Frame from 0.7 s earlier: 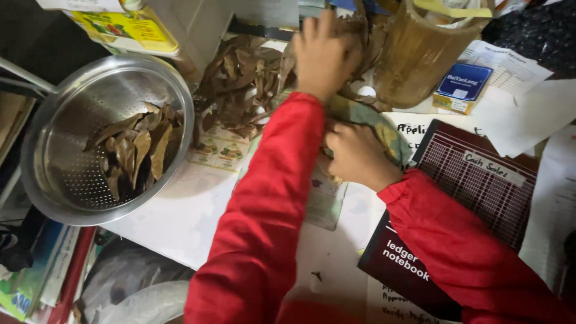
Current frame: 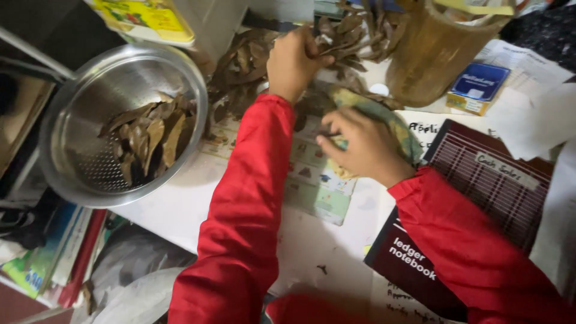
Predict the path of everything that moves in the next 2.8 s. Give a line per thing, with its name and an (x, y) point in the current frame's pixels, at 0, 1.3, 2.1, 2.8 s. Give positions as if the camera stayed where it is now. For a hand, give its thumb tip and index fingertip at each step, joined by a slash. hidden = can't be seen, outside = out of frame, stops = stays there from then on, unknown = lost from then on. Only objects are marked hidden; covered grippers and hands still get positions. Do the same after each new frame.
dried brown leaf: (329, 50) (323, 130) (300, 143) (296, 147)
green and yellow cloth: (373, 117) (360, 137) (356, 119) (347, 125)
left hand: (332, 63)/(310, 56) (338, 151)/(308, 142) (312, 160)/(305, 146) (319, 173)/(316, 142)
right hand: (322, 138)/(325, 127) (320, 133)/(325, 138) (319, 156)/(317, 137) (312, 158)/(308, 159)

